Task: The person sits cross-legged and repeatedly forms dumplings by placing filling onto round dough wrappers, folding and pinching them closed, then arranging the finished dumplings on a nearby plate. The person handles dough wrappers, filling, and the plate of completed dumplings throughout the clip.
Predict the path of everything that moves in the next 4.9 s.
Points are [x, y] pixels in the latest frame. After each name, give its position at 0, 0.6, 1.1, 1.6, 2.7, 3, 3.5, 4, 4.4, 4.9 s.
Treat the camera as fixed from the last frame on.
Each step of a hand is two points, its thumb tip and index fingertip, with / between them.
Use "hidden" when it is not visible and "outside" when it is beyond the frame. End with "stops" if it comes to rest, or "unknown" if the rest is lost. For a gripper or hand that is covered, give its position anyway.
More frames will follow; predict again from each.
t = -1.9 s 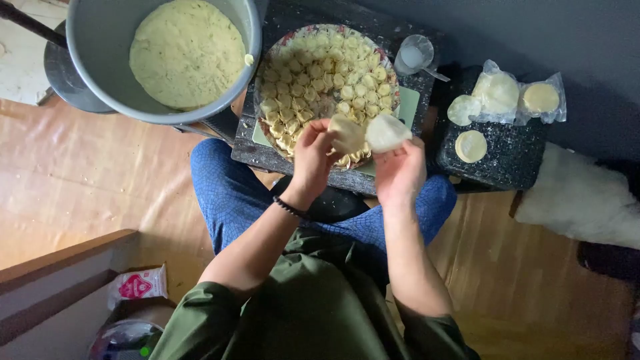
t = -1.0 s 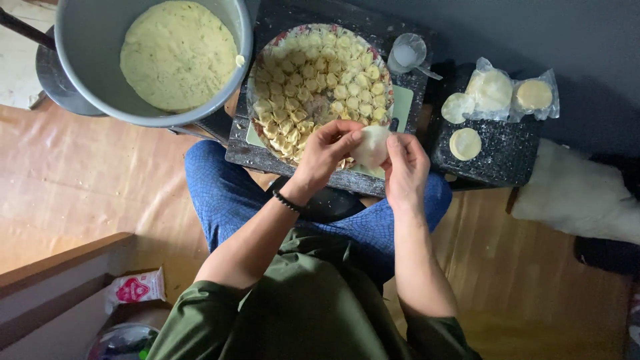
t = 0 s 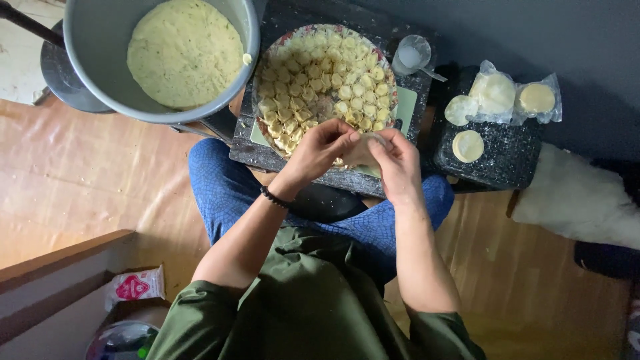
thin round white dough wrapper: [363, 149] [376, 121] [353, 131] [354, 155] [327, 138] [300, 111] [143, 54] [129, 54] [138, 55] [137, 54]
left hand: [359, 137]/[356, 138] [342, 124]/[352, 126] [336, 126]/[349, 117] [359, 131]/[361, 146] [325, 125]/[340, 120] [289, 100]/[310, 101] [82, 39]/[137, 23] [68, 52]/[113, 20] [70, 54]/[123, 17] [70, 54]/[124, 17]
right hand: [367, 139]/[368, 136] [379, 131]/[382, 125] [392, 130]/[395, 107] [356, 137]/[356, 127] [338, 117]/[334, 109] [295, 146]/[289, 106] [255, 76]/[242, 69] [213, 48]/[221, 59] [215, 54]/[223, 59] [216, 61]/[218, 61]

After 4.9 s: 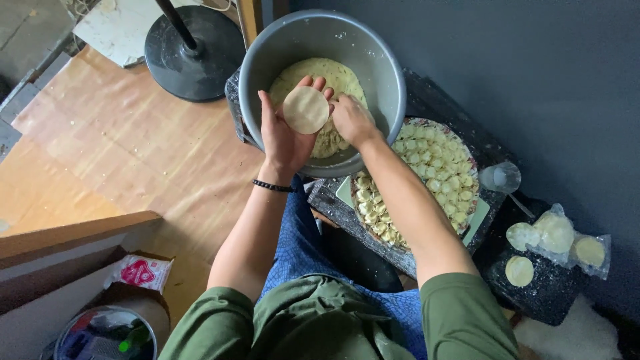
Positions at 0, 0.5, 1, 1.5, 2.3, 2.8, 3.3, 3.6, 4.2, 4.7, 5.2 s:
thin round white dough wrapper: [306, 109] [307, 109] [326, 121] [421, 201] [396, 207] [356, 202] [353, 202] [351, 203] [391, 207] [425, 214] [441, 226]
small lump of pale filling: hidden hidden hidden hidden [473, 236] [399, 147] [392, 142] [410, 168] [446, 217] [475, 257] [482, 257]
left hand: [257, 91]/[311, 77] [260, 89]/[313, 77] [301, 91]/[341, 91] [426, 184]/[436, 180] [399, 191]/[401, 189] [355, 185]/[360, 184] [351, 186]/[356, 185] [348, 187]/[354, 186] [387, 185]/[403, 189] [419, 186]/[444, 198] [413, 187]/[464, 204]
right hand: [335, 116]/[335, 115] [344, 85]/[344, 93] [415, 175]/[414, 154] [429, 239]/[428, 231] [485, 234]/[483, 209] [394, 153]/[400, 144] [381, 148]/[392, 138] [373, 146]/[378, 144] [485, 228]/[465, 241] [485, 242]/[458, 240] [493, 241]/[492, 246]

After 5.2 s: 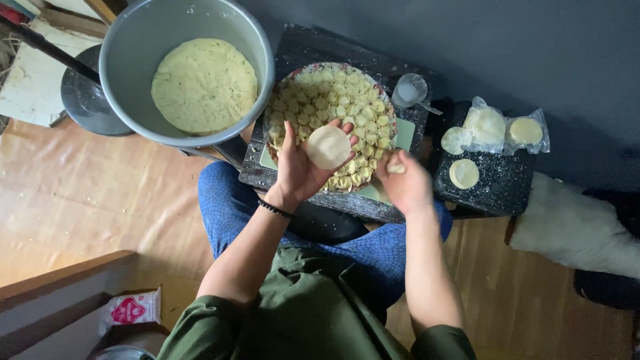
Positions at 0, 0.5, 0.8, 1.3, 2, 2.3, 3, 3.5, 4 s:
small lump of pale filling: [396, 168] [375, 166] hidden hidden hidden [378, 163] [378, 159] hidden hidden
right hand: [399, 149]/[400, 154] [370, 169]/[367, 160] [377, 164]/[377, 143] [393, 143]/[367, 153] [373, 149]/[374, 133] [381, 141]/[369, 146] [376, 144]/[372, 147] [368, 154]/[356, 143] [368, 152]/[366, 150]

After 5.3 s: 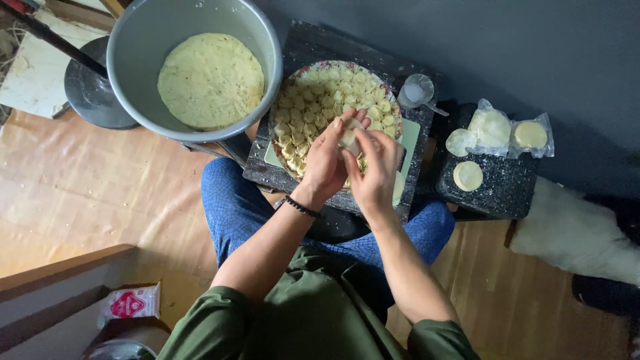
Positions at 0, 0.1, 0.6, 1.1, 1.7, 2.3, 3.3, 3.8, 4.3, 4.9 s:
thin round white dough wrapper: [351, 137] [350, 137] [350, 140] [343, 152] [355, 141] [351, 151] [350, 149] [348, 145] [359, 149] [357, 152]
small lump of pale filling: [348, 139] [347, 139] [349, 141] [342, 152] hidden hidden hidden hidden hidden hidden
left hand: [338, 121]/[354, 109] [338, 121]/[353, 109] [340, 122]/[356, 108] [336, 137]/[340, 142] [369, 145]/[364, 122] [355, 153]/[349, 137] [352, 152]/[347, 138] [345, 139]/[344, 131] [361, 155]/[354, 133] [360, 155]/[356, 136]
right hand: [345, 150]/[357, 132] [342, 149]/[355, 129] [355, 146]/[355, 136] [353, 149]/[354, 150] [368, 134]/[370, 126] [363, 154]/[364, 149] [358, 150]/[360, 143] [364, 154]/[365, 139] [365, 152]/[367, 144] [366, 154]/[368, 148]

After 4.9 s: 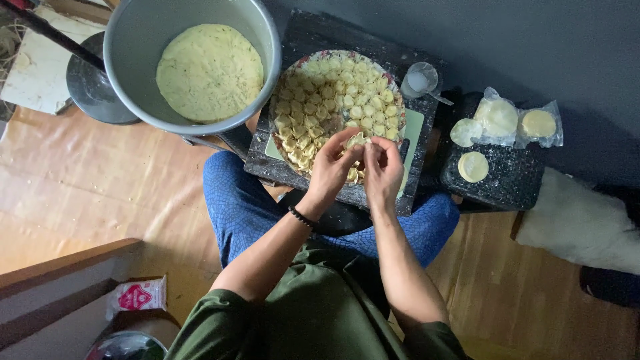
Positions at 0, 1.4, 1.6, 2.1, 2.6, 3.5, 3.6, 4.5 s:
thin round white dough wrapper: [358, 143] [363, 142] [363, 144] [362, 162] [353, 162] [344, 148] [348, 150] [351, 155]
left hand: [362, 146]/[357, 127] [366, 158]/[361, 124] [370, 161]/[367, 127] [393, 188]/[390, 133] [386, 180]/[381, 158] [374, 144]/[357, 142] [378, 144]/[359, 143] [379, 154]/[369, 148]
right hand: [368, 145]/[370, 139] [376, 152]/[383, 139] [371, 153]/[377, 143] [379, 155]/[380, 152] [371, 165]/[359, 146] [381, 154]/[384, 145] [358, 165]/[356, 153] [363, 163]/[350, 152]

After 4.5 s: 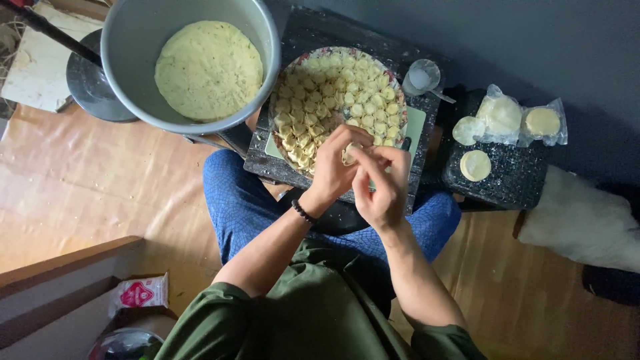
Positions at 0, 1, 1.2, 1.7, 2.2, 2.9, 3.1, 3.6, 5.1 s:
left hand: [380, 153]/[369, 147] [381, 146]/[367, 142] [376, 145]/[362, 145] [376, 149]/[364, 146] [374, 153]/[368, 146] [385, 170]/[370, 160] [385, 184]/[377, 166] [383, 180]/[371, 169] [384, 171]/[370, 161]
right hand: [363, 163]/[350, 152] [375, 159]/[381, 142] [365, 168]/[365, 154] [370, 163]/[362, 150] [373, 162]/[357, 154] [373, 160]/[360, 146] [373, 165]/[360, 150] [368, 165]/[356, 148] [369, 160]/[357, 146]

